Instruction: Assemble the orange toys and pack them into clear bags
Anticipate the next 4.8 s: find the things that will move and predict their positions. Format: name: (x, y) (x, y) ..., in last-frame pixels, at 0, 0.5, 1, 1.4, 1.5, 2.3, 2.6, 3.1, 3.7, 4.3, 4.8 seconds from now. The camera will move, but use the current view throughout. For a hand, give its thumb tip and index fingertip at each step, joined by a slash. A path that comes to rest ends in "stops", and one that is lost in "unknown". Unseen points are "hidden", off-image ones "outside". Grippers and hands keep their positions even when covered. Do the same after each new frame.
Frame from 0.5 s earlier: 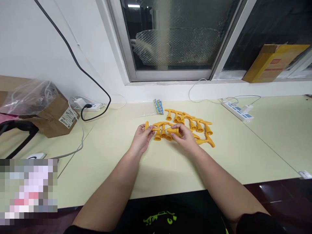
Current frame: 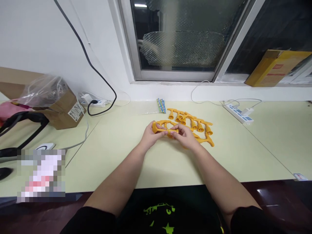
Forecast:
orange T-handle corkscrew piece: (156, 128) (161, 129) (184, 114) (192, 120) (194, 119) (189, 126) (197, 127) (174, 144) (177, 143) (192, 129) (192, 122)
orange flared plastic sleeve: (172, 131) (176, 138) (182, 130) (182, 125) (183, 127) (183, 140) hidden hidden hidden (183, 137) (181, 134)
clear bag with colorful header: (149, 107) (149, 107) (149, 107) (153, 106) (150, 103) (160, 125) (153, 115) (151, 131) (147, 133) (154, 131) (156, 129)
left hand: (168, 133)/(159, 129) (172, 138)/(164, 132) (156, 117)/(154, 110) (144, 110)/(145, 109) (141, 104)/(141, 103) (156, 123)/(148, 120) (151, 122)/(146, 122) (142, 123)/(141, 119) (165, 146)/(171, 129) (167, 148)/(172, 142) (165, 143)/(165, 136)
right hand: (171, 132)/(172, 132) (173, 133)/(171, 138) (183, 125)/(181, 123) (188, 120)/(189, 121) (187, 120)/(188, 123) (184, 122)/(181, 121) (182, 125)/(184, 126) (170, 142)/(167, 143) (170, 142)/(168, 143) (183, 126)/(183, 128) (189, 119)/(186, 120)

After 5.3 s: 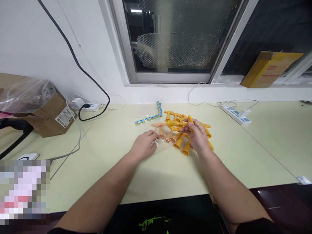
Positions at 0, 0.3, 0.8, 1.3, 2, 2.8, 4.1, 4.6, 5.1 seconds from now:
orange T-handle corkscrew piece: (190, 122) (178, 140) (170, 132) (161, 134) (151, 141) (136, 152) (145, 153) hidden hidden
orange flared plastic sleeve: (174, 124) (163, 141) (159, 128) (148, 133) hidden hidden hidden (134, 141) (127, 143)
clear bag with colorful header: (154, 133) (151, 131) (149, 131) (148, 136) (149, 137) (140, 151) (148, 147) (143, 147) (135, 149)
orange T-shaped toy: (156, 130) hidden hidden hidden hidden (155, 132) (175, 139) (177, 135) (171, 134)
left hand: (154, 144)/(159, 140) (155, 135)/(156, 135) (160, 138)/(161, 135) (166, 146)/(171, 145) (151, 139)/(155, 138) (139, 132)/(141, 130) (140, 135)/(141, 134) (163, 145)/(168, 143) (158, 141)/(156, 143)
right hand: (189, 123)/(185, 122) (179, 142)/(173, 139) (169, 134)/(171, 132) (163, 141)/(166, 142) (163, 150)/(156, 140) (152, 147)/(150, 146) (179, 131)/(178, 126) (182, 126)/(181, 126) (177, 131)/(178, 127)

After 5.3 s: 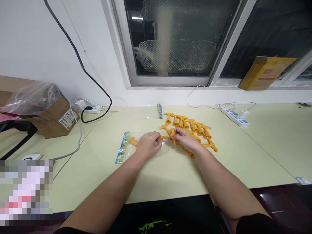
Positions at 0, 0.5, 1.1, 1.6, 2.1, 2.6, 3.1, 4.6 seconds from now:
orange flared plastic sleeve: (134, 142) (145, 138) (137, 144) (137, 143) (132, 144) (130, 144) (130, 144) hidden
clear bag with colorful header: (139, 148) (146, 145) (142, 151) (146, 151) (139, 151) (137, 151) (137, 151) (150, 143)
orange T-shaped toy: (167, 137) (153, 144) (134, 153) (132, 152) (131, 151) (130, 151) (130, 151) hidden
orange T-shaped toy: (167, 130) (167, 130) (167, 130) (167, 130) (174, 133) (173, 136) (174, 134) hidden
left hand: (158, 141)/(158, 143) (166, 147)/(168, 149) (163, 144)/(167, 145) (166, 148)/(173, 147) (159, 142)/(156, 148) (161, 143)/(159, 138) (160, 143)/(162, 137) (164, 143)/(168, 143)
right hand: (171, 136)/(172, 136) (162, 143)/(161, 138) (161, 153)/(160, 155) (172, 136)/(173, 137) (174, 138)/(175, 134) (169, 135)/(172, 131) (174, 128)/(176, 131) (160, 144)/(161, 139)

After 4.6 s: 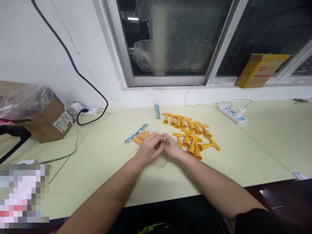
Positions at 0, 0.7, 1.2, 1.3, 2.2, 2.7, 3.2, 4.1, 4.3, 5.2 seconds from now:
orange T-shaped toy: (179, 140) (178, 141) (176, 132) (173, 132) (164, 136) hidden hidden hidden hidden hidden
orange T-shaped toy: (187, 138) (187, 138) (187, 138) (187, 138) (187, 138) (187, 138) (180, 142) (174, 142) (174, 143) (165, 145)
left hand: (161, 144)/(165, 144) (160, 144)/(167, 145) (158, 140)/(163, 135) (158, 138)/(162, 133) (164, 147)/(170, 144) (163, 144)/(168, 139) (165, 147)/(167, 146) (162, 152)/(160, 146) (156, 146)/(160, 144) (161, 141)/(164, 138)
right hand: (157, 145)/(158, 140) (175, 140)/(177, 136) (180, 127)/(181, 117) (176, 130)/(177, 124) (165, 143)/(161, 131) (168, 139)/(162, 133) (180, 139)/(181, 142) (181, 146)/(179, 145) (181, 147)/(181, 146) (162, 141)/(161, 141)

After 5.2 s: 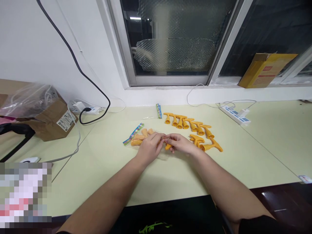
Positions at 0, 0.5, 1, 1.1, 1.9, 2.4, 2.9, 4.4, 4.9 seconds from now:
orange T-shaped toy: (169, 146) (161, 140) hidden hidden hidden hidden hidden hidden hidden
orange T-shaped toy: (195, 141) (195, 141) (195, 141) (195, 141) (188, 145) (175, 139) (169, 143) hidden hidden
left hand: (163, 141)/(166, 138) (163, 140)/(165, 136) (164, 142)/(166, 140) (163, 141)/(166, 139) (162, 143)/(165, 138) (161, 139)/(162, 134) (158, 136)/(158, 132) (163, 142)/(167, 139) (161, 143)/(165, 138)
right hand: (164, 141)/(163, 141) (163, 139)/(165, 132) (161, 142)/(158, 141) (162, 143)/(158, 143) (188, 137)/(189, 136) (179, 131)/(182, 133) (172, 141)/(177, 140) (158, 150)/(160, 152) (198, 142)/(197, 138)

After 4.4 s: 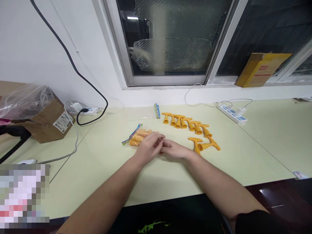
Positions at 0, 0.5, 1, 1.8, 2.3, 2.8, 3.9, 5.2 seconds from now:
clear bag with colorful header: (146, 140) (149, 141) (149, 141) (155, 143) (153, 143) (155, 146) (154, 142) (171, 146)
orange T-shaped toy: (196, 146) (197, 149) (180, 145) (183, 150) (183, 150) (183, 150) (183, 150) hidden
orange T-shaped toy: (184, 122) (184, 122) (184, 122) (184, 122) (184, 122) (184, 128) (161, 130) (170, 133)
left hand: (161, 142)/(165, 139) (159, 143)/(163, 137) (163, 147)/(163, 140) (151, 137)/(144, 128) (144, 134)/(142, 135) (144, 138)/(141, 129) (146, 129)/(144, 133) (152, 135)/(155, 134)
right hand: (157, 149)/(159, 152) (196, 142)/(196, 138) (184, 136)/(186, 138) (179, 140)/(176, 140) (166, 143)/(168, 143) (189, 121)/(188, 124) (179, 125)/(179, 129) (181, 124)/(178, 128)

